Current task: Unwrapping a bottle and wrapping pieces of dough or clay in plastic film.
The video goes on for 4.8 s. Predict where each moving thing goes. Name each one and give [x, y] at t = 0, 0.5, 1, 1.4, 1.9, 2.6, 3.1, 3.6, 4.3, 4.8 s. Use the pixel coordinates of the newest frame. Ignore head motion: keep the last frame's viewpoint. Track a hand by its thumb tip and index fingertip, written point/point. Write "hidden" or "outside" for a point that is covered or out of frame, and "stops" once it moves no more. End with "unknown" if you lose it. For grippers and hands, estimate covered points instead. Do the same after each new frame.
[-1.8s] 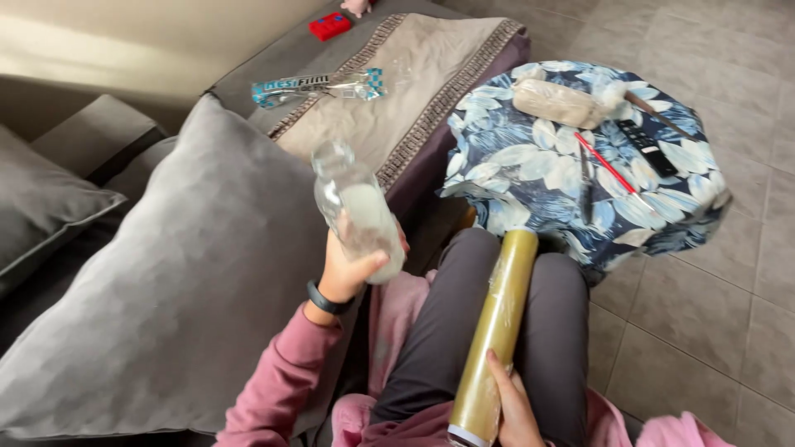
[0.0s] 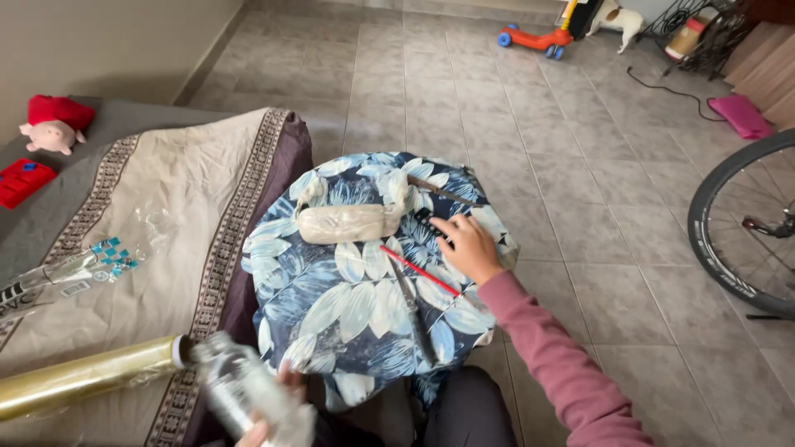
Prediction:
clear glass bottle: hidden hidden [303, 323] [312, 410] [320, 431] [258, 428] [335, 328] [437, 313] [422, 305] [414, 308]
small round table with blue floral cloth: [376, 271] [376, 271] [373, 268] [376, 298] [385, 318] [388, 271] stops
right hand: [439, 237]/[433, 220] [460, 211]/[469, 186] [497, 232]/[492, 248] [512, 263]/[506, 277] [530, 284]/[522, 296] [512, 287]/[519, 269] [430, 343]/[441, 325] [457, 338]/[438, 303] [470, 295]/[425, 292] [461, 307]/[409, 303]

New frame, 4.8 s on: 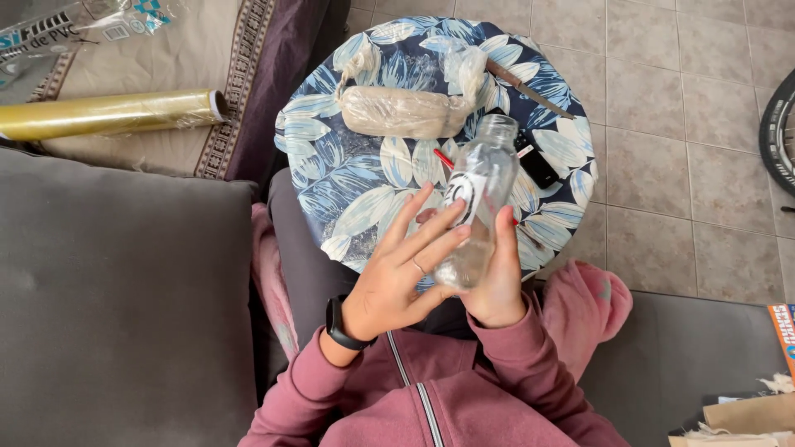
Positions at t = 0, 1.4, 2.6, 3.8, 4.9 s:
clear glass bottle: [476, 201] [514, 118] [521, 114] stops
beige clay block in a clear plastic bag: [402, 113] [416, 108] [412, 117] [391, 134] [429, 110]
black-handled knife: [449, 230] [449, 230] [449, 230] [449, 230] [465, 217]
left hand: [472, 288]/[472, 224] [433, 110]/[418, 118] [403, 113]/[396, 106] [382, 44]/[369, 48] [458, 121]/[458, 80]
right hand: [515, 207]/[457, 192] [473, 158]/[521, 107] [440, 214]/[446, 187] [443, 77]/[439, 70] [488, 243]/[492, 209]

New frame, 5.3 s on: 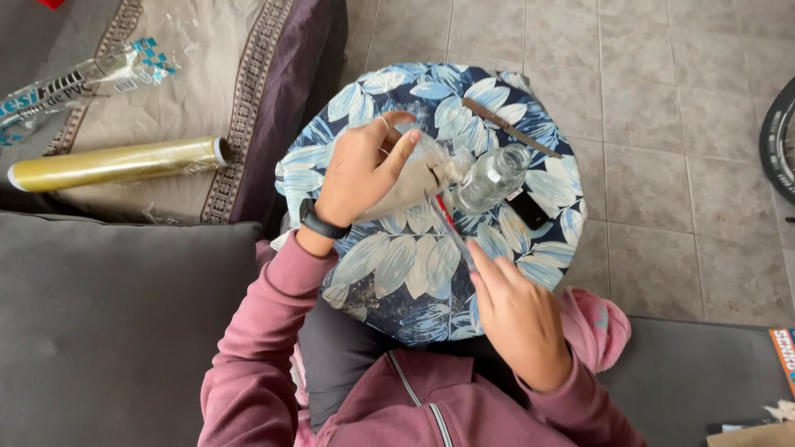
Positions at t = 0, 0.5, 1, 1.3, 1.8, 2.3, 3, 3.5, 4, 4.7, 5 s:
beige clay block in a clear plastic bag: [400, 181] [389, 189] [390, 188] [388, 193] [388, 190] [402, 175] [390, 185] [371, 183] [341, 161] stops
black-handled knife: [461, 248] [441, 210] [449, 201] [451, 197] [466, 196] [481, 283] [438, 248] [449, 285] stops
small piece of beige clay: hidden hidden hidden hidden hidden hidden [438, 166] hidden hidden [366, 204] [365, 207]
left hand: [413, 135]/[408, 125] [399, 208]/[388, 189] [432, 218]/[409, 169] [442, 212]/[420, 159] [441, 214]/[420, 157] [434, 168]/[415, 162] [333, 208]/[314, 228] [277, 187]/[290, 218] [250, 132]/[267, 162] [294, 76]/[299, 96] [313, 99]/[299, 99]
right hand: [477, 275]/[473, 239] [463, 243]/[444, 210] [472, 238]/[454, 203] [476, 239]/[459, 202] [487, 238]/[473, 201] [493, 286]/[478, 256] [445, 270]/[439, 251] [411, 208]/[406, 188] [394, 183]/[393, 141] [385, 230]/[367, 190] [397, 214]/[386, 180]

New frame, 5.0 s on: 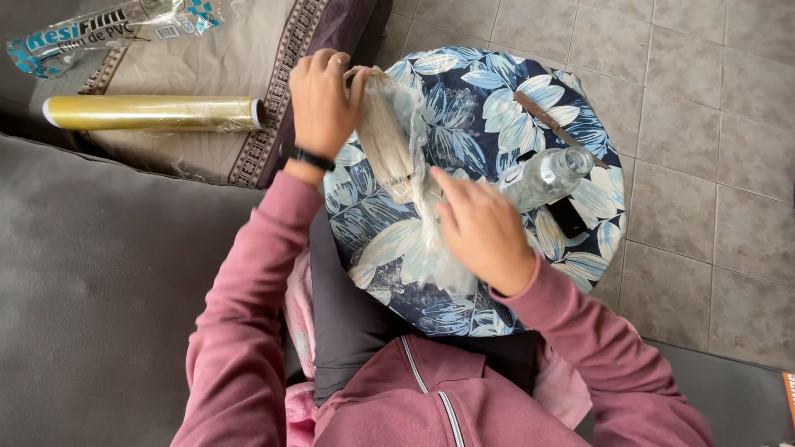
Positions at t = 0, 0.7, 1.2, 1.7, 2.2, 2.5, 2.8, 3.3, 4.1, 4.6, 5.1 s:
beige clay block in a clear plastic bag: [386, 140] [383, 129] [381, 136] [381, 145] [381, 142] [386, 136] [381, 130] [380, 126] stops
small piece of beige clay: [402, 190] hidden hidden [400, 188] [400, 186] [408, 181] [418, 173] [419, 170] [416, 170] [422, 169] [428, 169]
left hand: [366, 72]/[351, 70] [409, 180]/[401, 184] [424, 196]/[413, 201] [365, 238]/[368, 245] [376, 272]/[386, 270] [346, 259]/[356, 219] [383, 205]/[394, 147] [411, 209]/[399, 150] [405, 213]/[399, 149] unknown
right hand: [438, 202]/[433, 165] [453, 181]/[444, 179] [464, 196]/[462, 205] [457, 199]/[451, 185] [378, 198]/[423, 185] [388, 189]/[430, 184] [393, 185]/[431, 184] [398, 180]/[436, 184] [409, 172]/[434, 184] [416, 170]/[430, 179] [416, 176]/[436, 177]

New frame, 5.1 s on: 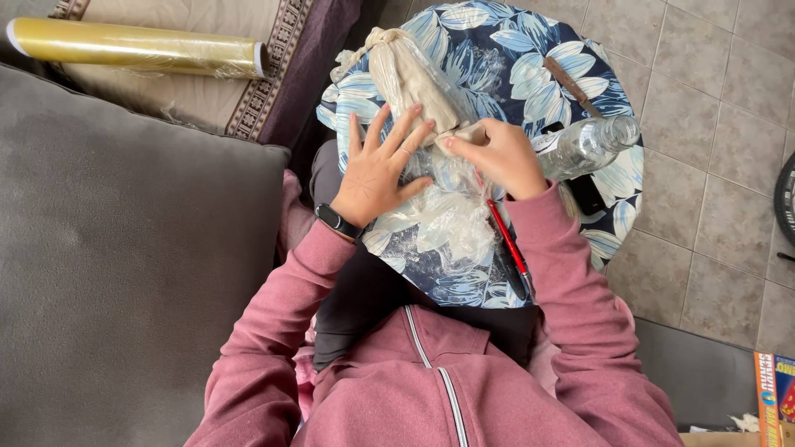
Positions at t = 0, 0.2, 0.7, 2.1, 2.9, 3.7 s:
small piece of beige clay: [461, 139] [461, 141] [477, 188] [512, 265] [519, 238] [442, 211]
left hand: [428, 181]/[433, 118] [428, 180]/[431, 120] [439, 202]/[419, 111] [500, 286]/[513, 241] [463, 186]/[503, 165] [434, 156]/[436, 195]
right hand: [448, 147]/[467, 149] [446, 150]/[473, 150] [462, 200]/[487, 167] [551, 268]/[499, 242] [557, 194]/[526, 226] [581, 216]/[552, 179]

